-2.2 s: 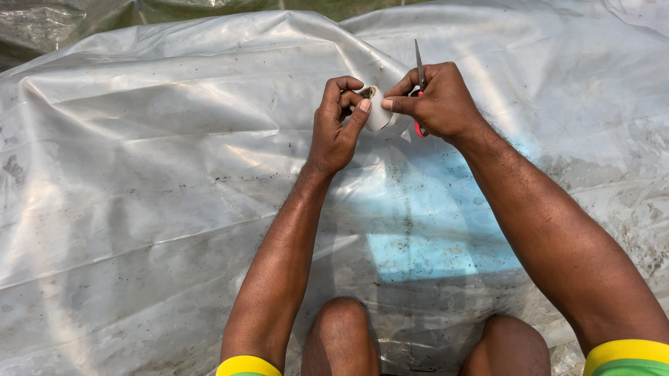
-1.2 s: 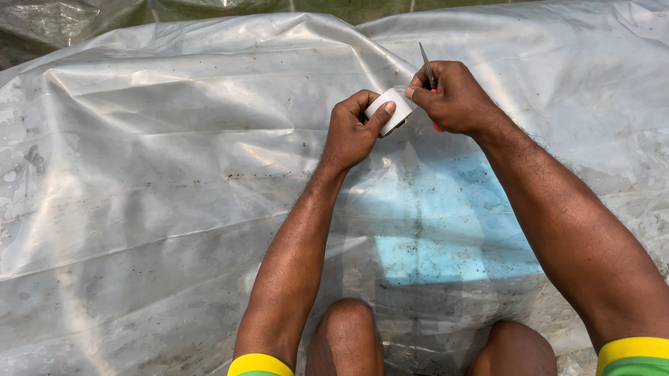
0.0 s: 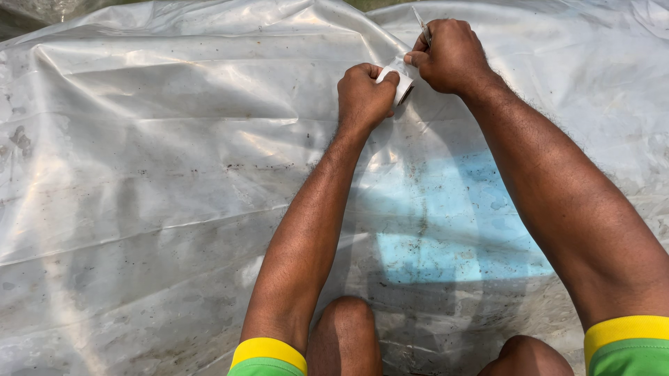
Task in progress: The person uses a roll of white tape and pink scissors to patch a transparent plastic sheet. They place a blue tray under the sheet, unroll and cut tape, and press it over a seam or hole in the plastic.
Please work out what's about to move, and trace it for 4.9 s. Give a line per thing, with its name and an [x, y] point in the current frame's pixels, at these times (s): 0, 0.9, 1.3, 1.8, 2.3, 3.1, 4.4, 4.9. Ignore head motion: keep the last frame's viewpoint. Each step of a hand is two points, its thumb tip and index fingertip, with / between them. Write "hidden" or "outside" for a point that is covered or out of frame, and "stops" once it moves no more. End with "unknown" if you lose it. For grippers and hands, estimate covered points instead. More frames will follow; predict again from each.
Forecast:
pink-handled scissors: [429, 42] [436, 53] [427, 42] [444, 49] [459, 91] [466, 97] [428, 91] [428, 93]
right hand: [408, 59]/[421, 59] [414, 59]/[433, 47] [402, 53]/[427, 42] [416, 63]/[439, 56] [465, 102]/[445, 82] [471, 120]/[453, 108] [438, 99]/[444, 106] [441, 106]/[442, 107]

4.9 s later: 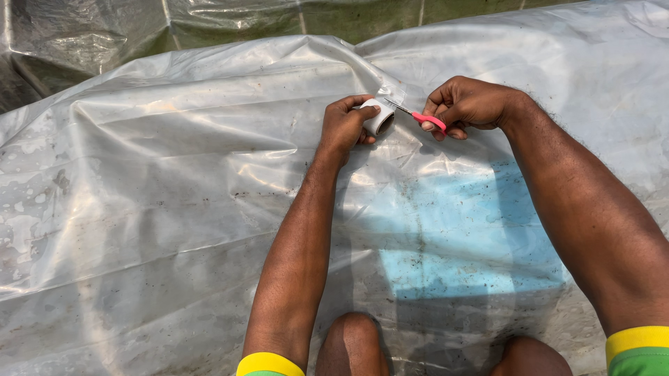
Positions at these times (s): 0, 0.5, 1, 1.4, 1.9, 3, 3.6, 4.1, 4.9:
roll of white tape: [377, 116] [376, 115] [376, 115] [375, 116] [375, 115] [369, 137] [366, 138] stops
pink-handled scissors: [415, 115] [410, 112] [406, 110] [403, 107] [399, 105] [434, 68] [416, 77] [412, 78] [420, 74]
left hand: [376, 110]/[373, 102] [374, 110]/[373, 103] [373, 109]/[373, 102] [373, 109]/[373, 102] [372, 111]/[373, 102] [363, 135]/[373, 109] [360, 136]/[367, 112] [360, 135]/[365, 111] [361, 137]/[361, 109]
right hand: [428, 126]/[430, 127] [425, 122]/[427, 124] [418, 121]/[422, 121] [412, 120]/[419, 118] [407, 119]/[414, 117] [410, 75]/[426, 63] [396, 92]/[410, 81] stops

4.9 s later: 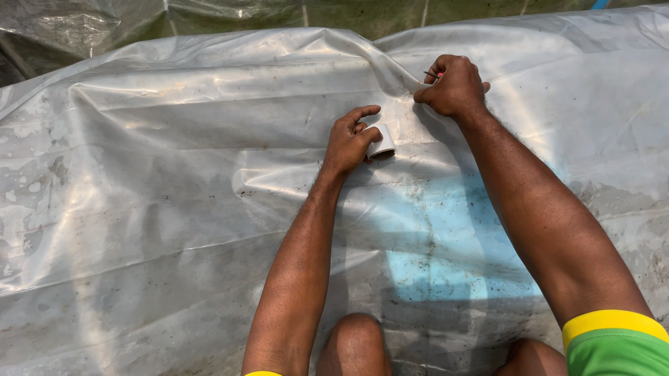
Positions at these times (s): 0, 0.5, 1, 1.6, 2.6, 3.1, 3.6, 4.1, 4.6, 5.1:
roll of white tape: [378, 142] [401, 137] [398, 142] [395, 145] [415, 182] [448, 285] [452, 323] [444, 323] [440, 323] [434, 323]
pink-handled scissors: [437, 76] [438, 82] [423, 72] [440, 76] [541, 210] [510, 332] outside outside outside [545, 363]
left hand: [376, 137]/[376, 108] [399, 133]/[391, 100] [394, 137]/[386, 102] [392, 140]/[384, 106] [407, 183]/[415, 140] [443, 288]/[454, 246] [447, 324]/[460, 288] [440, 324]/[452, 287] [435, 325]/[448, 288] [430, 325]/[442, 288]
right hand: [412, 98]/[429, 85] [415, 104]/[435, 91] [405, 84]/[421, 87] [411, 106]/[447, 84] [541, 192]/[544, 184] [493, 322]/[507, 303] outside/[465, 364] [499, 374]/[517, 361] outside/[520, 365] [532, 347]/[558, 338]

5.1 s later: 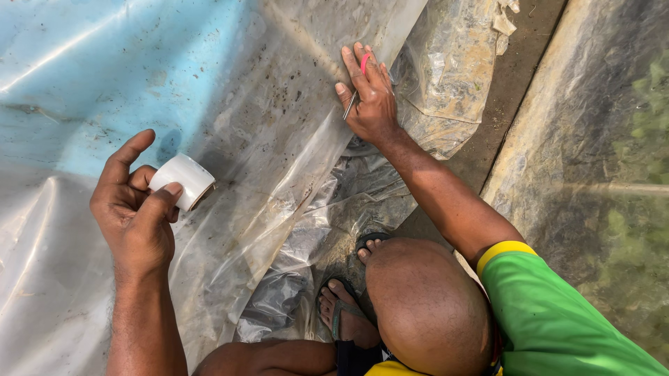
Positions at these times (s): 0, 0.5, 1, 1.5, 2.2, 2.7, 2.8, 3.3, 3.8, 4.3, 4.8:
roll of white tape: [183, 182] [180, 186] [121, 176] [31, 201] [36, 200] [47, 189] [55, 184] [198, 91] [321, 34] outside outside
pink-handled scissors: [358, 89] [377, 59] [352, 193] [328, 182] [285, 161] [333, 200] [360, 206] [491, 217] [618, 92] outside outside
blue plastic tray: [115, 73] [115, 73] [115, 73] [115, 73] [212, 106] [246, 150] [279, 167] [411, 184] outside outside outside
left hand: [171, 191]/[148, 137] [170, 195]/[145, 140] [106, 191]/[66, 143] [9, 225]/outside [17, 221]/outside [19, 209]/outside [25, 202]/outside [181, 99]/[150, 42] [315, 30]/outside outside outside
right hand: [339, 87]/[346, 51] [366, 53]/[369, 33] [350, 182]/[341, 182] [316, 158]/[304, 146] [280, 149]/[273, 148] [329, 173]/[325, 179] [352, 187]/[349, 194] [473, 200]/[469, 205] [594, 70]/[587, 77] outside outside

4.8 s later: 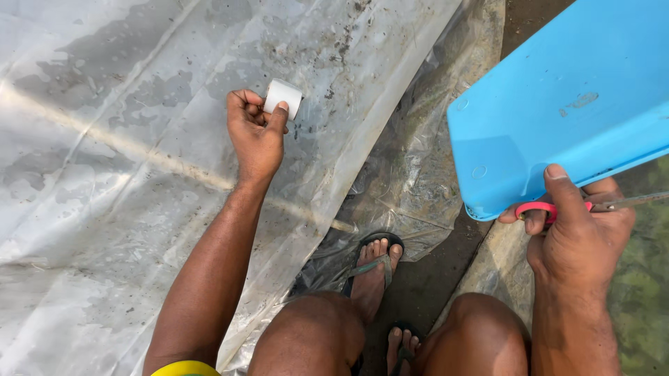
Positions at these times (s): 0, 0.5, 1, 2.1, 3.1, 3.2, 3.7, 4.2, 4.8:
roll of white tape: [283, 99] [284, 85] [364, 52] [245, 174] outside outside outside hidden outside
pink-handled scissors: [587, 207] [515, 171] [522, 157] [593, 317] outside outside hidden hidden hidden
blue plastic tray: [575, 99] outside outside [575, 18] hidden hidden hidden hidden hidden
left hand: [280, 104]/[258, 100] [277, 92]/[254, 84] [368, 66]/[343, 68] [244, 194]/[218, 202] outside outside outside unknown
right hand: [552, 170]/[550, 170] [487, 148]/[482, 148] [494, 144]/[496, 146] [541, 263]/[544, 279] outside outside outside unknown

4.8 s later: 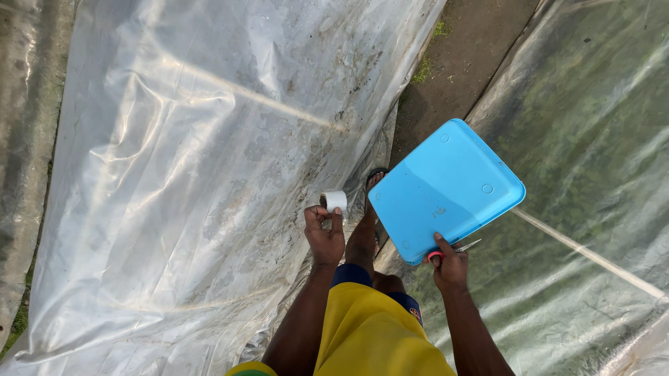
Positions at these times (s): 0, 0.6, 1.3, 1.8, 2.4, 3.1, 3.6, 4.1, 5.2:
roll of white tape: [333, 202] [315, 138] [365, 75] [419, 15] outside outside outside outside [437, 17]
pink-handled scissors: [451, 252] [471, 188] [557, 101] outside outside outside [554, 5] [514, 45] [501, 59]
blue plastic tray: [446, 191] [463, 125] [541, 44] outside outside outside outside [511, 6] [485, 36]
left hand: [338, 210]/[326, 212] [321, 147]/[309, 150] [371, 85]/[362, 87] [426, 23]/[419, 25] outside/[409, 1] outside [419, 5]/outside [420, 5]/outside [433, 36]/[446, 18]
right hand: [437, 234]/[437, 236] [454, 172]/[453, 175] [538, 86]/[537, 94] outside outside outside outside/[550, 12] [513, 28]/[514, 31] [487, 58]/[491, 63]

